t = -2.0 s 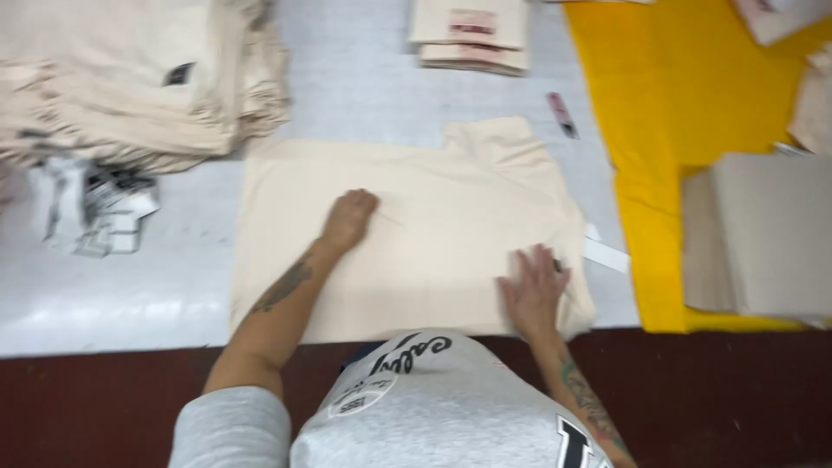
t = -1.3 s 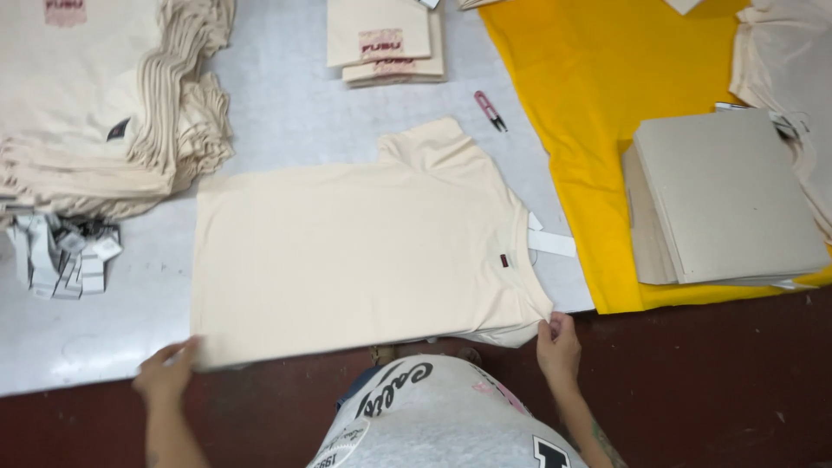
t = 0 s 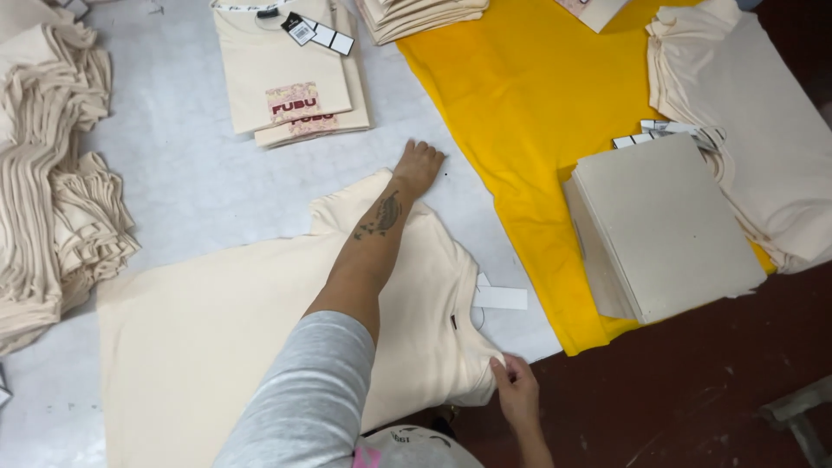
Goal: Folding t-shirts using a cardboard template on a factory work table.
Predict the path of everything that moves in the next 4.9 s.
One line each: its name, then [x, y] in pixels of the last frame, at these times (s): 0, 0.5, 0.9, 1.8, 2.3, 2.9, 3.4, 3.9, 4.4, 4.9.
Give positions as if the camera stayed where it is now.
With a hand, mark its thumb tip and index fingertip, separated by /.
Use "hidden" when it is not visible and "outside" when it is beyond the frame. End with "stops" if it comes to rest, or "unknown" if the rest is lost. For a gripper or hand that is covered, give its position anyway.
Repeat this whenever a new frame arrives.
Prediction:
cream t-shirt with hang tag: [289, 325] [310, 343] [311, 357] [312, 373] [310, 367] [304, 348] [305, 347] [308, 317] [299, 304] [302, 315]
pink thread snips: [456, 264] [484, 372] [484, 369] [481, 355] [485, 357] [546, 282] [553, 277] stops
left hand: [433, 164]/[442, 157] [481, 377]/[488, 359] [484, 374]/[488, 357] [485, 369]/[489, 353] [490, 373]/[497, 358] [527, 281]/[510, 242] [200, 353]/[185, 337] [181, 286]/[167, 271] [192, 271]/[176, 245] [291, 334]/[286, 304]
right hand: [494, 361]/[494, 358] [491, 373]/[489, 366] [495, 378]/[488, 369] [499, 385]/[491, 371] [495, 380]/[490, 370] [508, 372]/[517, 359] [394, 332]/[397, 303] [389, 224]/[404, 192] [469, 316]/[500, 303] [462, 348]/[478, 320]

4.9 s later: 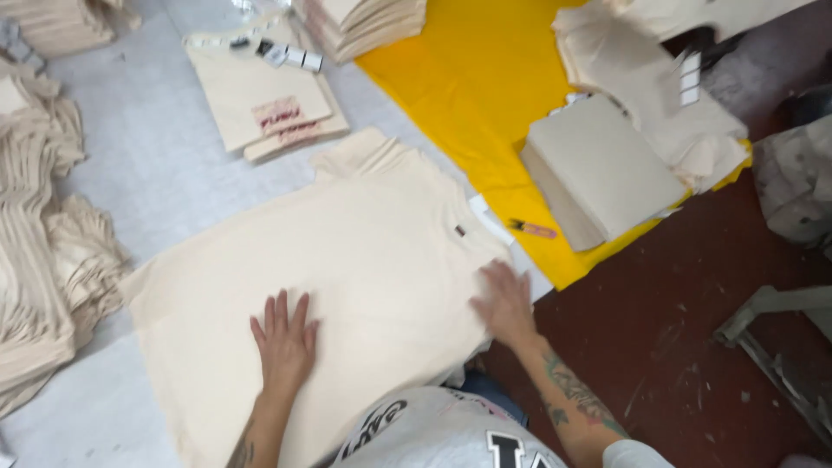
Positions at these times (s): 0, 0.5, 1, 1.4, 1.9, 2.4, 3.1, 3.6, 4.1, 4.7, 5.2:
cream t-shirt with hang tag: [325, 299] [357, 300] [357, 300] [357, 300] [357, 300] [357, 300] [357, 300] [343, 289] [368, 284] [356, 294] [360, 287]
grey cardboard sheet: [619, 166] [619, 166] [612, 161] [610, 162] [598, 163] [617, 150] [354, 343] [418, 266] [421, 257] stops
left hand: [313, 324]/[304, 296] [510, 218]/[501, 203] [609, 188]/[571, 178] [620, 183]/[581, 169] [595, 182]/[563, 179] [605, 173]/[575, 168] [325, 296]/[317, 313] [397, 218]/[380, 220] [415, 204]/[399, 209] stops
right hand: [475, 300]/[483, 272] [655, 183]/[706, 146] [649, 173]/[671, 148] [649, 169]/[670, 147] [650, 168]/[669, 152] [694, 148]/[708, 136] [533, 275]/[536, 253] [511, 266]/[520, 263] [518, 258]/[523, 244] [508, 254]/[507, 239] [443, 258]/[442, 231]

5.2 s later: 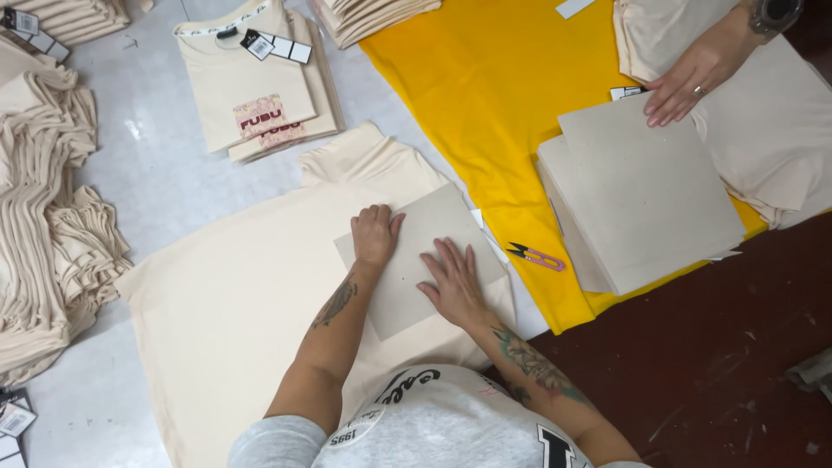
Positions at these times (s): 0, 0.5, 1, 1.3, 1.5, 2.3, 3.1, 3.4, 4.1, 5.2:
cream t-shirt with hang tag: [318, 319] [318, 319] [318, 319] [318, 319] [324, 306] [335, 329] [340, 327] [332, 338] [348, 327] [333, 331]
grey cardboard sheet: [419, 260] [420, 262] [423, 266] [435, 259] stops
left hand: [404, 214]/[388, 216] [403, 215]/[390, 218] [403, 221]/[391, 222] [400, 212]/[387, 198] [351, 173]/[332, 149] [421, 300]/[419, 281] [224, 255]/[225, 237] [155, 331]/[154, 329] [170, 339]/[155, 347] [161, 381]/[123, 363]
right hand: [418, 283]/[421, 254] [413, 271]/[419, 242] [413, 263]/[417, 235] [409, 261]/[413, 232] [408, 260]/[413, 231] [403, 274]/[417, 239] [432, 260]/[421, 247] [434, 256]/[417, 246] [438, 253]/[421, 248] [412, 251]/[435, 247]

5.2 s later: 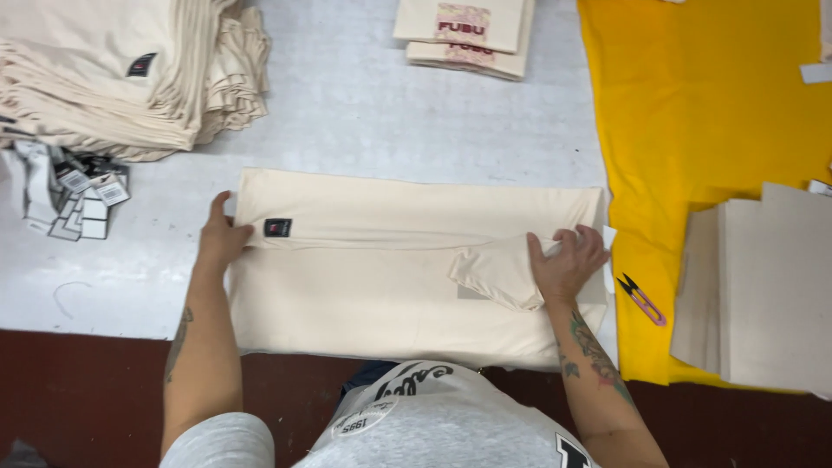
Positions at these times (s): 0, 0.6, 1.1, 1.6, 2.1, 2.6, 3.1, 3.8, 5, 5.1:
cream t-shirt with hang tag: [416, 266] [428, 269] [420, 267] [425, 273] [423, 281] [423, 281] [426, 285] [429, 287] [427, 278] [425, 281]
left hand: [249, 229]/[224, 196] [252, 172]/[246, 170] [296, 243]/[303, 228] [429, 269]/[436, 260] [522, 303]/[534, 292] [509, 291]/[525, 282] [563, 312]/[588, 297] [580, 318]/[577, 316] [537, 316]/[541, 312] [540, 322]/[541, 312]
right hand: [531, 233]/[559, 242] [567, 249]/[575, 226] [564, 249]/[575, 229] [569, 251]/[571, 232] [546, 344]/[558, 327] [552, 352]/[561, 330] [559, 349]/[578, 330] [565, 348]/[578, 328] [570, 270]/[575, 253] [547, 278]/[578, 254]

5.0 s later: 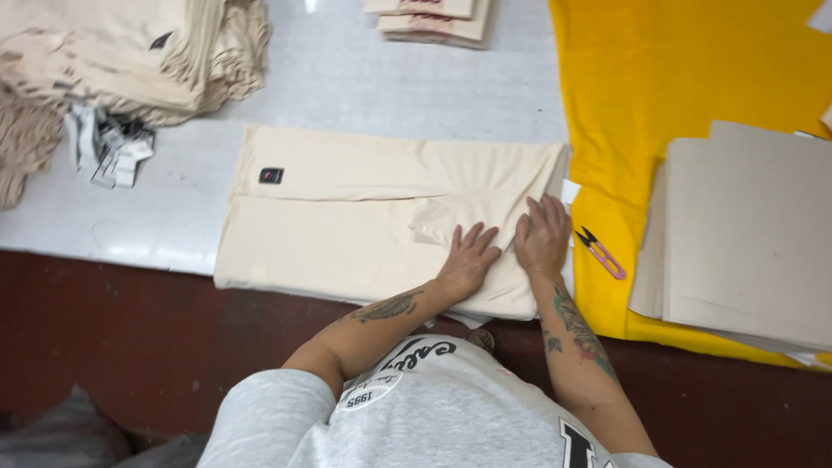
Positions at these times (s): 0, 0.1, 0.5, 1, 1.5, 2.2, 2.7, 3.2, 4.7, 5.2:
cream t-shirt with hang tag: [390, 221] [388, 224] [388, 224] [367, 218] [386, 192] [394, 193] [397, 198] [398, 195] [395, 193] [390, 194]
left hand: [491, 258]/[497, 256] [495, 265]/[498, 257] [410, 328]/[393, 309] [445, 321]/[454, 314] [450, 176]/[463, 179] [487, 215]/[495, 195] [294, 267]/[264, 255] [195, 207]/[194, 200] [233, 176]/[213, 172] [221, 202]/[229, 219]
right hand: [523, 213]/[527, 196] [500, 220]/[529, 196] [495, 225]/[480, 216] [492, 213]/[484, 196] [501, 210]/[507, 195] [535, 171]/[537, 170] [467, 214]/[478, 183] [467, 215]/[478, 186] [473, 205]/[496, 174] [477, 203]/[500, 175]

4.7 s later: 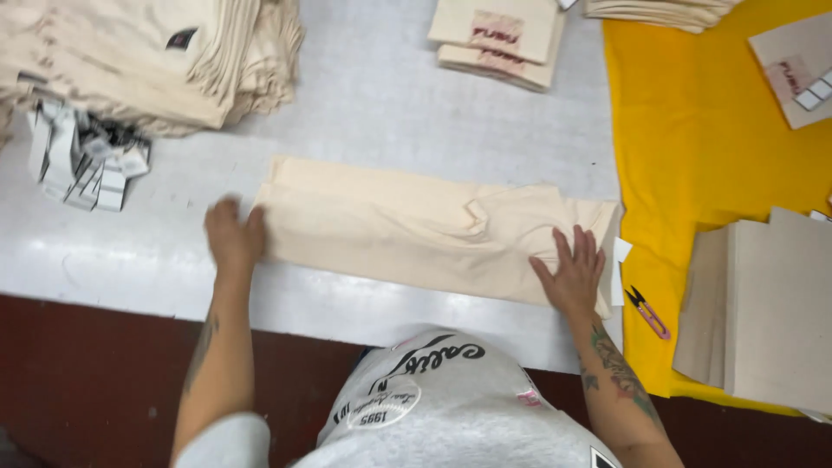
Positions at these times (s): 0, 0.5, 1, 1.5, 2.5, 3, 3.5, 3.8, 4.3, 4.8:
cream t-shirt with hang tag: [435, 234] [427, 233] [410, 233] [416, 232] [446, 244] [442, 239] [448, 240] [450, 240] [444, 242] [443, 244]
left hand: [259, 210]/[234, 203] [243, 240]/[251, 258] [242, 240]/[221, 234] [284, 196]/[288, 191] [534, 249]/[531, 245] [526, 241]/[526, 239] [439, 308]/[435, 301] [552, 276]/[563, 267] [551, 286]/[568, 271] [555, 291]/[572, 273]
right hand: [530, 260]/[556, 231] [537, 260]/[559, 231] [536, 259]/[558, 229] [538, 258]/[559, 227] [547, 273]/[565, 234] [546, 272]/[565, 234] [542, 271]/[561, 233] [590, 263]/[614, 238] [612, 313]/[617, 312] [608, 314]/[613, 311]

